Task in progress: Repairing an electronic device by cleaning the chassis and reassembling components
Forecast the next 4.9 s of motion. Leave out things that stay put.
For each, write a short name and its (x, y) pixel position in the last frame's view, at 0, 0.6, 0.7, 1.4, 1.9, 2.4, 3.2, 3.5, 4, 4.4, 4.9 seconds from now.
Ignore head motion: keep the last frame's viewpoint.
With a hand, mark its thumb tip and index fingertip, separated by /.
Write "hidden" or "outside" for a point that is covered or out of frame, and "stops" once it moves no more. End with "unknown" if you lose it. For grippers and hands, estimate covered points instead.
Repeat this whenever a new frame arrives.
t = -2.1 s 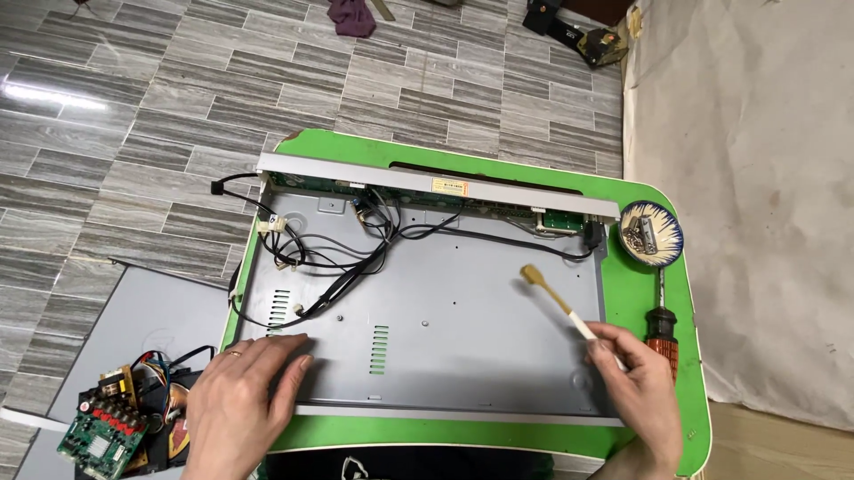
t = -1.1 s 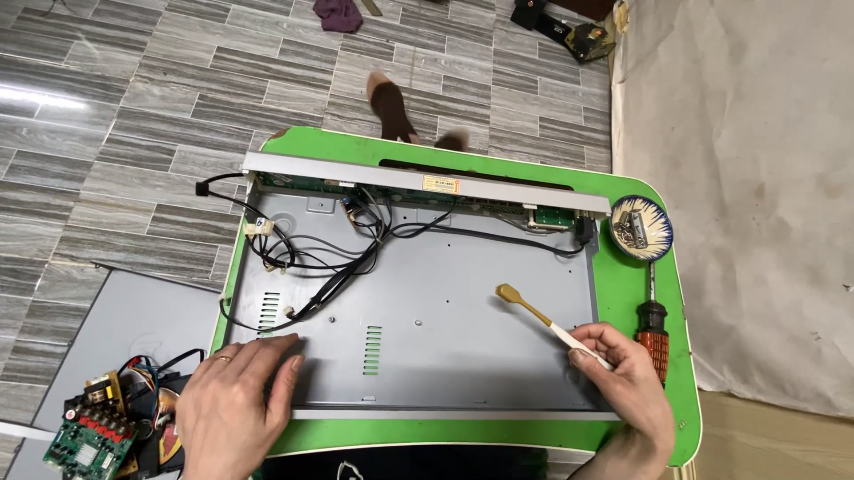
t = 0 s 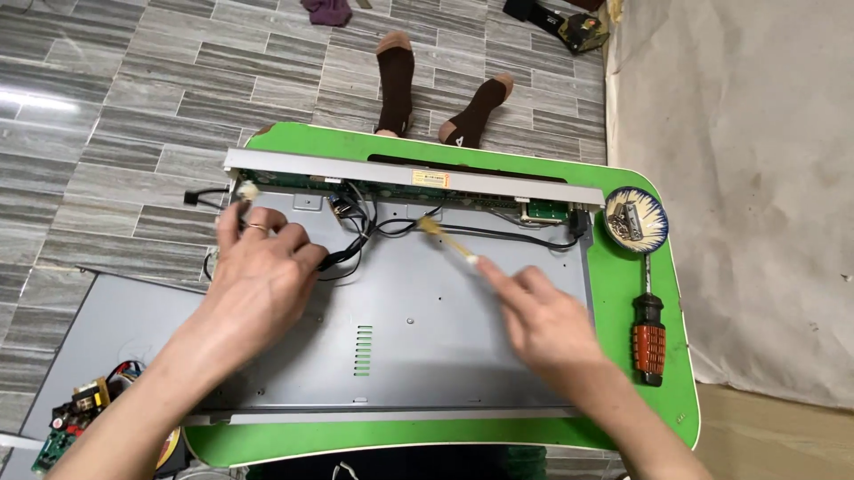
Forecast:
yellow and white toothbrush: (467, 255) (496, 284) (455, 281) (565, 277) (658, 330) (623, 324) (606, 313) (598, 308) stops
bundle of black cables with connectors: (334, 253) (342, 187) (347, 186) (341, 164) (349, 246) (303, 284) (295, 292) (292, 307) (298, 293) (310, 268) (303, 240)
small circuit board with jacks: (344, 207) (344, 207) (344, 207) (344, 207) (344, 207) (344, 207) (344, 207) (344, 207) (393, 195) (422, 172) (421, 185)
left hand: (306, 266)/(310, 263) (304, 179)/(318, 184) (311, 158)/(328, 175) (323, 144)/(332, 159) (312, 266)/(322, 258) (226, 206)/(241, 221) (283, 286)/(276, 308) (288, 325)/(302, 338) (302, 346)/(292, 285) (294, 287)/(298, 270) (275, 229)/(275, 212)
right hand: (508, 304)/(484, 262) (544, 329)/(516, 290) (506, 318)/(474, 281) (611, 357)/(582, 291) (683, 383)/(679, 344) (635, 362)/(640, 332) (522, 298)/(510, 276) (353, 235)/(355, 220) (398, 214)/(387, 210) (428, 192)/(412, 187) (425, 200)/(411, 198)

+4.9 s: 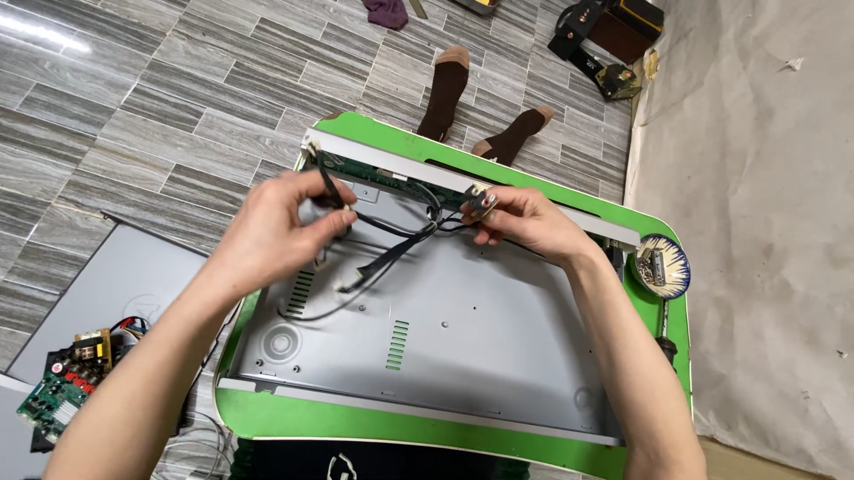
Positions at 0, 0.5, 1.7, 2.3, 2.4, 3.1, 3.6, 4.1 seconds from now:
bundle of black cables with connectors: (380, 237) (378, 275) (398, 281) (398, 281) (414, 271) (407, 249) stops
small circuit board with jacks: (478, 203) (459, 271) (441, 283) (441, 283) (441, 283) (441, 283) (457, 282) (462, 237)
left hand: (349, 221)/(352, 205) (351, 275)/(356, 251) (378, 429)/(373, 416) (425, 339)/(415, 314) (422, 297)/(401, 267) (409, 248)/(404, 257) (400, 276)/(399, 274) (371, 286)/(389, 271)
right hand: (481, 218)/(467, 214) (488, 251)/(450, 254) (655, 446)/(648, 399) (634, 452)/(628, 428) (635, 450)/(629, 427) (520, 296)/(499, 277) (455, 269)/(447, 257) (448, 213)/(445, 226)

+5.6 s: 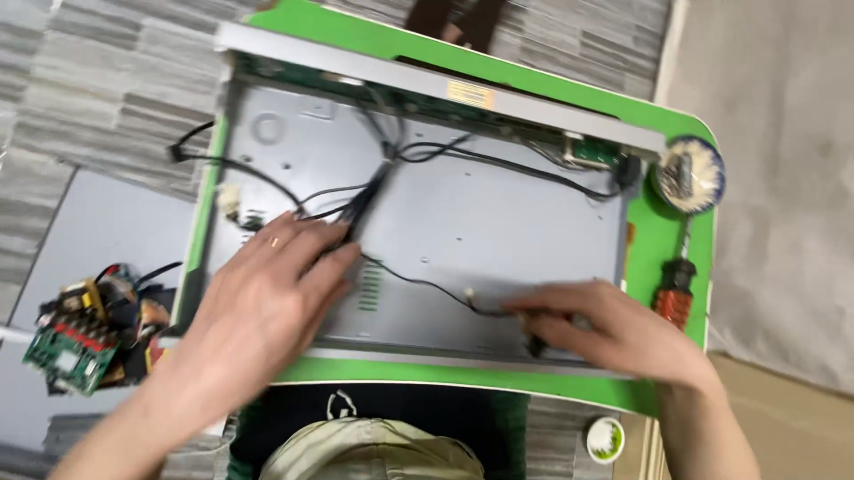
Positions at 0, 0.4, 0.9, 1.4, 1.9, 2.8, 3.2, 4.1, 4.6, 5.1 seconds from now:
bundle of black cables with connectors: (344, 211) (328, 219) stops
small circuit board with jacks: (534, 336) (508, 305) (480, 305) (527, 401) (467, 340) (441, 339) (448, 343) (458, 340) (463, 324) (449, 331)
left hand: (356, 289)/(359, 251) (410, 349)/(414, 320) (462, 337)/(469, 296) (357, 304)/(362, 276) (375, 339)/(372, 321) (410, 376)/(417, 345) (409, 380)/(421, 351) (419, 377)/(435, 346) (413, 374)/(423, 329) (408, 369)/(396, 364)
right hand: (530, 322)/(497, 310) (514, 293)/(484, 276) (485, 282)/(464, 277) (525, 386)/(498, 370) (478, 332)/(478, 313) (451, 333)/(442, 323) (459, 336)/(448, 326) (463, 320)/(447, 320) (459, 297)/(472, 309) (437, 307)/(461, 320)

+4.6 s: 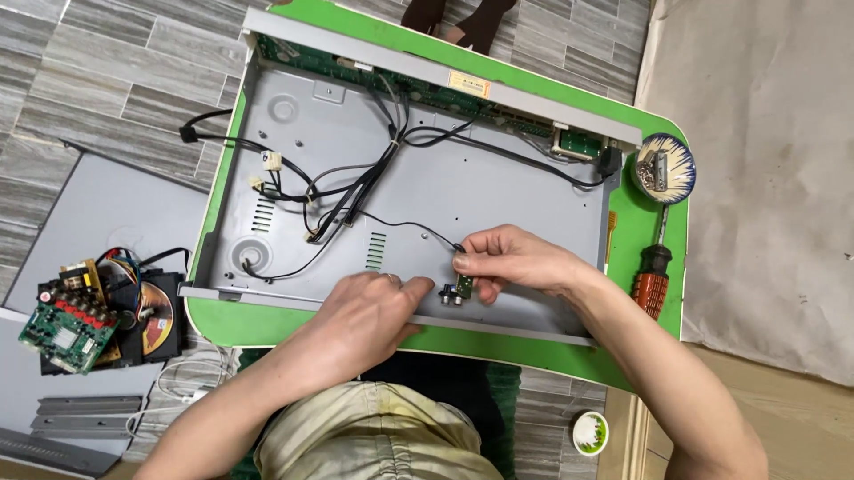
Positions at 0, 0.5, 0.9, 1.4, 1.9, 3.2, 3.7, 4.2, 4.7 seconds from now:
small circuit board with jacks: (459, 288) (448, 294) (444, 302) (443, 307) (435, 301) (440, 289) (420, 290) (383, 289) (391, 293)
gray metal device chassis: (422, 204) (422, 204) (422, 204) (422, 204) (422, 204) (448, 208) (420, 198) (426, 194) (426, 194)
left hand: (412, 334)/(422, 293) (407, 328)/(396, 322) (408, 327)/(396, 323) (406, 329)/(398, 316) (403, 340)/(440, 257) (417, 321)/(467, 312) (395, 319)/(445, 315) (370, 311)/(389, 287) (399, 289)/(402, 264)
right hand: (455, 264)/(467, 277) (435, 274)/(456, 288) (430, 286)/(450, 296) (429, 292)/(446, 303) (460, 306)/(437, 285) (513, 332)/(520, 323) (655, 289)/(658, 282) (677, 191)/(662, 184) (667, 179)/(655, 175)

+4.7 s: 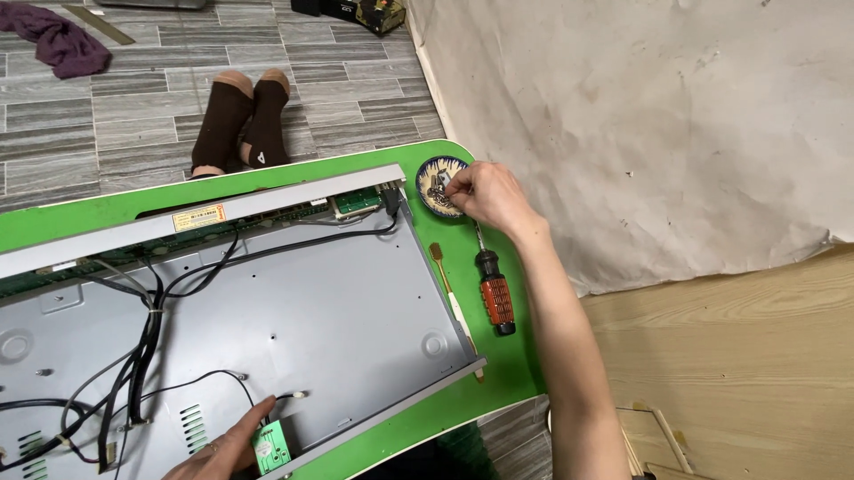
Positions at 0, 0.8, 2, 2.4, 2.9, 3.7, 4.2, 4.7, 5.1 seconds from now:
left hand: (272, 441)/(276, 403) outside/(288, 403) outside/(275, 392) outside/(251, 400) outside/(247, 398) (349, 336)/(347, 307) (418, 205)/(421, 199) (451, 182)/(450, 181) (441, 178)/(443, 181)
right hand: (460, 197)/(449, 198) (462, 195)/(452, 203) (474, 196)/(466, 197) (473, 194)/(475, 190) (463, 194)/(471, 192) (469, 203)/(465, 203) stops

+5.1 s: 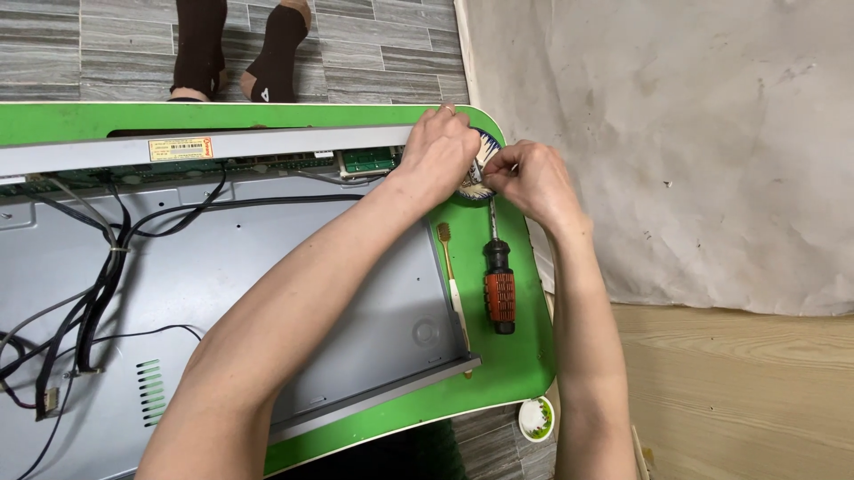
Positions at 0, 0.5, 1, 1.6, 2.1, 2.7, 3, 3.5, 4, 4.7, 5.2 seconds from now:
red and black screwdriver: (498, 264) (498, 264) (498, 264) (498, 264) (498, 264) (481, 399) (397, 409) (391, 422) (387, 442) (367, 469) (389, 441)
small screw: hidden hidden hidden (499, 169) (411, 228) (261, 327) (264, 361) (255, 380) (275, 389) (305, 389) (355, 349)
left hand: (462, 144)/(464, 147) (466, 146)/(467, 150) (462, 147)/(464, 150) (497, 161)/(494, 167) (383, 234)/(393, 238) (249, 338)/(266, 323) (246, 360)/(265, 345) (246, 381)/(265, 369) (255, 402)/(276, 389) (243, 465)/(247, 358) outside/(207, 439)
right hand: (491, 181)/(487, 177) (486, 181)/(484, 180) (486, 184)/(487, 183) (505, 173)/(506, 168) (497, 263)/(527, 241) (486, 428)/(479, 369) (413, 447)/(416, 400) (405, 458)/(404, 415) (390, 474)/(396, 429) outside/(368, 458) (391, 470)/(378, 440)

